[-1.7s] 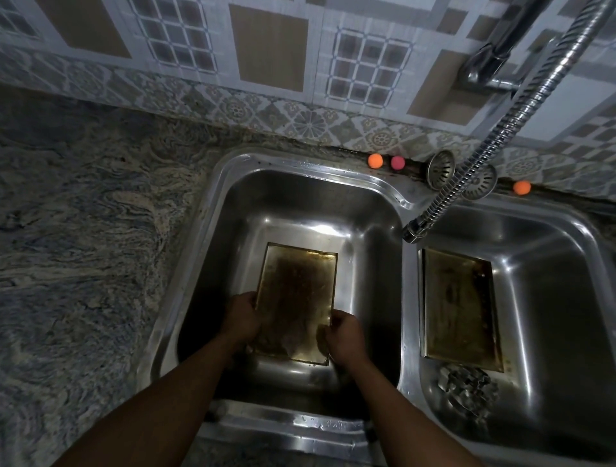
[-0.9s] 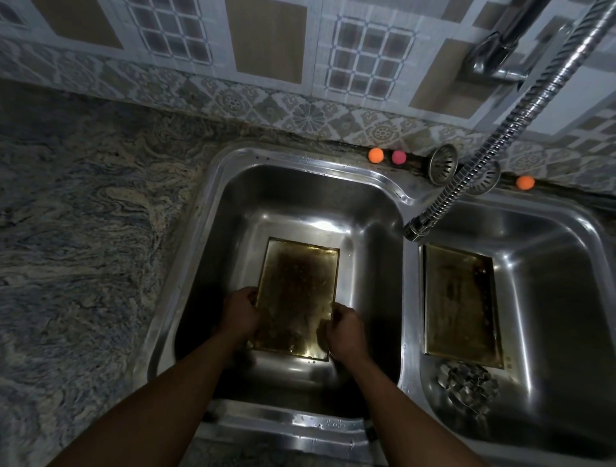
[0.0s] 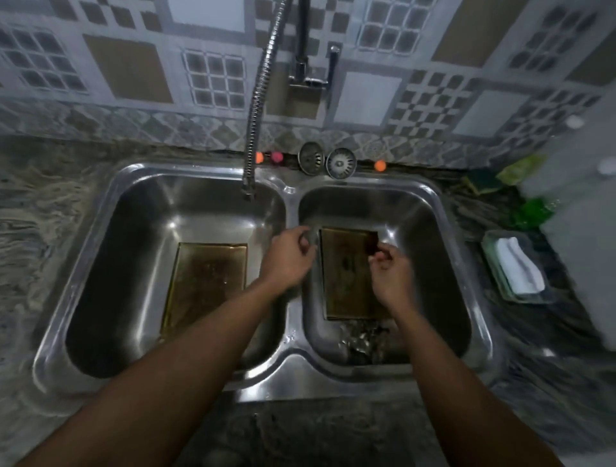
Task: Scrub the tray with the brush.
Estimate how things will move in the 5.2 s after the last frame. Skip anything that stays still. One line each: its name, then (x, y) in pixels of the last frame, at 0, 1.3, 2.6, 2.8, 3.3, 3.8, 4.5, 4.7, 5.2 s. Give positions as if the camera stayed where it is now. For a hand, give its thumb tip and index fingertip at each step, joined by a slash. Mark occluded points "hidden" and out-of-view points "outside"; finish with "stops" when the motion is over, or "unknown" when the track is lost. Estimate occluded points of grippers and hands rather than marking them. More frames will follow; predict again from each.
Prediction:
stained rectangular metal tray: (350, 273) (361, 266) (389, 232) (391, 225) (398, 230) (407, 233) (409, 241) (409, 238) (396, 214)
white scrub brush with green bristles: (518, 266) (518, 266) (508, 264) (512, 260) (444, 209) (412, 201) (400, 196) (416, 193) (404, 217)
left hand: (314, 245)/(312, 229) (334, 274)/(331, 269) (355, 224)/(352, 199) (357, 218)/(354, 192) (362, 219)/(358, 196) (372, 218)/(372, 194) (372, 222)/(373, 198) (370, 221)/(369, 197) (359, 207)/(359, 181)
right hand: (373, 258)/(376, 245) (397, 282)/(391, 280) (507, 259)/(512, 244) (520, 252)/(520, 239) (455, 189)/(447, 174) (418, 187)/(415, 164) (406, 178)/(400, 159) (427, 179)/(425, 156) (412, 201)/(406, 178)

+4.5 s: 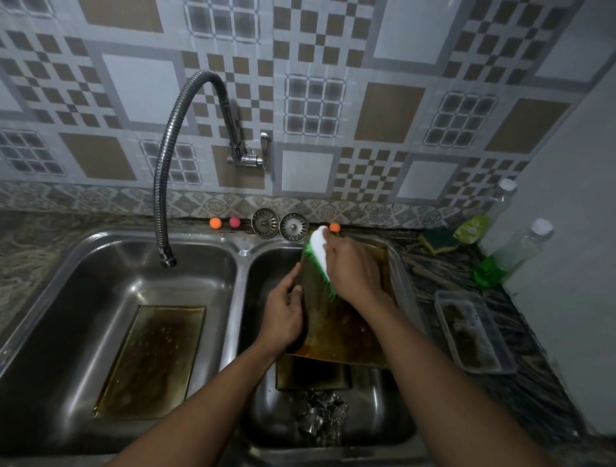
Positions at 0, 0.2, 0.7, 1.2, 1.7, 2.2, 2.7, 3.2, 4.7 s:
stained rectangular metal tray: (339, 303) (338, 300) (323, 276) (317, 264) (314, 260) (313, 251) (324, 255) (338, 269) (316, 238)
white scrub brush with green bristles: (322, 259) (342, 255) (321, 280) (316, 286) (300, 279) (304, 273) (301, 255) (311, 229) (304, 266)
left hand: (298, 285)/(301, 261) (295, 284)/(296, 260) (283, 270)/(283, 246) (274, 261)/(271, 238) (271, 261)/(266, 238) (268, 255)/(266, 232) (279, 254)/(275, 231) (294, 264)/(292, 241) (271, 241)/(267, 218)
right hand: (329, 242)/(326, 224) (353, 241)/(352, 220) (330, 264)/(327, 242) (323, 278)/(320, 253) (308, 272)/(304, 246) (313, 268)/(310, 240) (310, 243)/(308, 219) (320, 218)/(319, 195) (310, 266)/(309, 239)

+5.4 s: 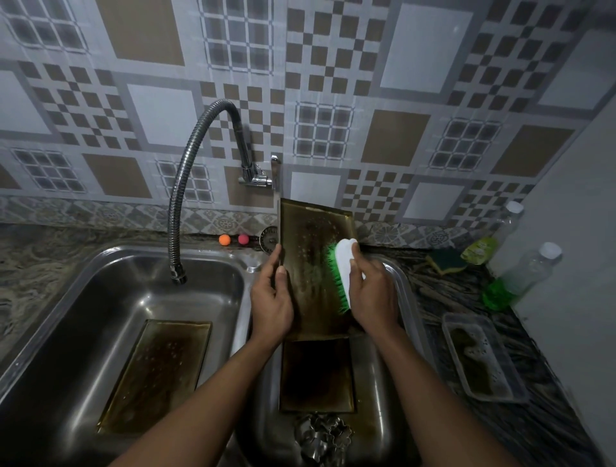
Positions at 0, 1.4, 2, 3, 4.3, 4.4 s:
stained rectangular metal tray: (321, 271) (319, 285) (323, 278) (307, 250) (327, 297) (328, 298)
white scrub brush with green bristles: (344, 272) (481, 330) (469, 346) (491, 361) stops
left hand: (280, 265)/(278, 243) (280, 284)/(276, 261) (279, 278)/(280, 255) (327, 270)/(316, 246) (300, 296)/(291, 255) (299, 295)/(295, 260)
right hand: (355, 262)/(356, 241) (484, 321)/(486, 311) (459, 320)/(464, 326) (338, 288)/(341, 261) (390, 304)/(393, 287) (436, 311)/(434, 303)

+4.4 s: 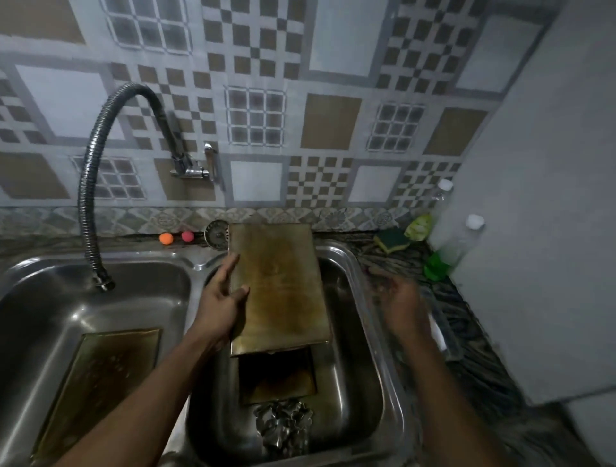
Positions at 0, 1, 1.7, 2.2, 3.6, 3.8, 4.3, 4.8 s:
stained rectangular metal tray: (276, 287) (283, 291) (275, 296) (269, 286) (244, 264) (252, 271) (278, 287) (270, 282)
white scrub brush with green bristles: (436, 332) (305, 255) (252, 251) (245, 267) (271, 300) (296, 273) (277, 240) (290, 240)
left hand: (246, 287)/(239, 252) (254, 285)/(245, 248) (252, 281)/(245, 246) (231, 259)/(235, 241) (205, 264)/(192, 242) (210, 264)/(200, 240) (238, 269)/(234, 244) (229, 264)/(224, 238)
right hand: (379, 287)/(378, 281) (320, 244)/(323, 227) (273, 238)/(273, 220) (266, 251)/(265, 233) (288, 300)/(283, 272) (310, 271)/(309, 248) (290, 228)/(291, 210) (304, 227)/(306, 212)

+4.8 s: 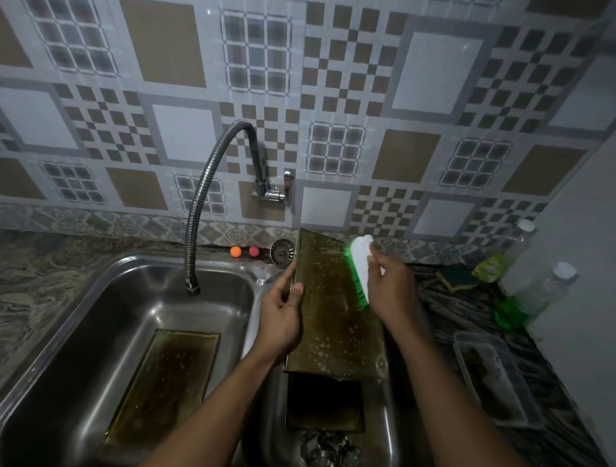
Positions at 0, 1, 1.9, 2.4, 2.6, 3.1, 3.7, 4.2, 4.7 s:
stained rectangular metal tray: (335, 307) (331, 314) (320, 295) (330, 309) (332, 299) (261, 347) (160, 365) (164, 376) (167, 379)
white scrub brush with green bristles: (361, 270) (490, 372) (493, 377) stops
left hand: (298, 285)/(296, 259) (311, 297)/(306, 268) (327, 302)/(317, 267) (300, 321)/(283, 293) (288, 320)/(288, 286) (216, 364)/(223, 334) (123, 374)/(126, 367) (128, 380)/(135, 375) (129, 385)/(142, 365)
right hand: (373, 257)/(375, 242) (495, 367)/(499, 353) (317, 350)/(325, 307) (374, 326)/(374, 302) (374, 330)/(375, 306) (300, 364)/(299, 354) (192, 379)/(181, 386) (189, 387)/(177, 368) (182, 405)/(183, 374)

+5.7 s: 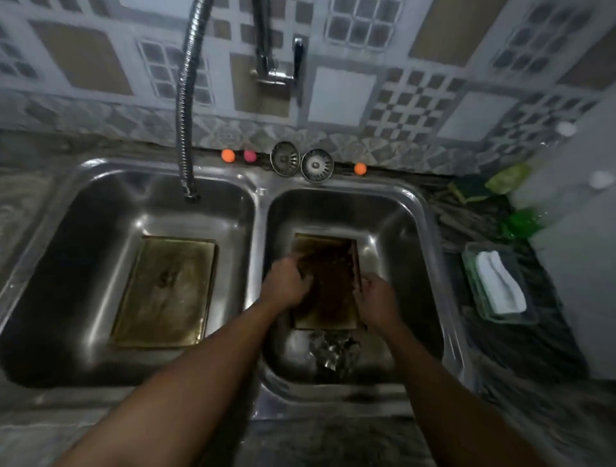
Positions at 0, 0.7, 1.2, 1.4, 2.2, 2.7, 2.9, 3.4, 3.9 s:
stained rectangular metal tray: (326, 281) (329, 277) (338, 267) (342, 252) (366, 181) (369, 206) (365, 212) (388, 237) (393, 243)
white scrub brush with green bristles: (499, 283) (499, 283) (499, 283) (499, 283) (499, 283) (488, 282) (505, 269) (402, 202) (405, 198)
left hand: (314, 274)/(310, 261) (297, 287)/(299, 284) (300, 280)/(305, 267) (300, 267)/(304, 254) (318, 214)/(314, 161) (325, 220)/(321, 175) (324, 219)/(318, 181) (343, 225)/(343, 196) (345, 230)/(345, 200)
right hand: (357, 289)/(356, 279) (364, 294)/(361, 289) (366, 285)/(360, 280) (371, 267)/(367, 266) (409, 229)/(412, 210) (492, 281)/(498, 264) (516, 265)/(519, 251) (410, 191)/(413, 171) (417, 186)/(418, 166)

